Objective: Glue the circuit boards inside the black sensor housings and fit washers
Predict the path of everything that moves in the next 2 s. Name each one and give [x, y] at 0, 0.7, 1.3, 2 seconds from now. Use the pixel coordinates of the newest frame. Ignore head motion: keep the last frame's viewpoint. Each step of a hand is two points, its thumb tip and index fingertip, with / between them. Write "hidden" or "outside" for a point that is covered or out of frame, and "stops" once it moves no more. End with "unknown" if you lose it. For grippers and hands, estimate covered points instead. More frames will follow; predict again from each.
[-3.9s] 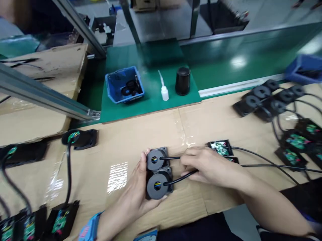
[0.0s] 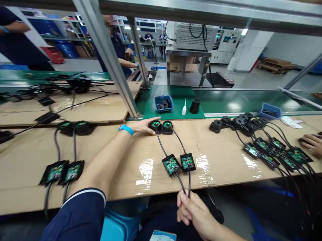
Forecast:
black sensor housing with green circuit board: [168, 127] [178, 130] [176, 141] [177, 143]
black sensor housing with green circuit board: [155, 126] [171, 144] [173, 155] [174, 157]
left hand: [160, 127]/[163, 120] [172, 128]/[175, 122] [175, 123]/[174, 123] [168, 106]/[164, 103]
right hand: [183, 193]/[179, 205] [238, 147]/[237, 147] [210, 146]/[209, 137] [182, 112]/[185, 112]

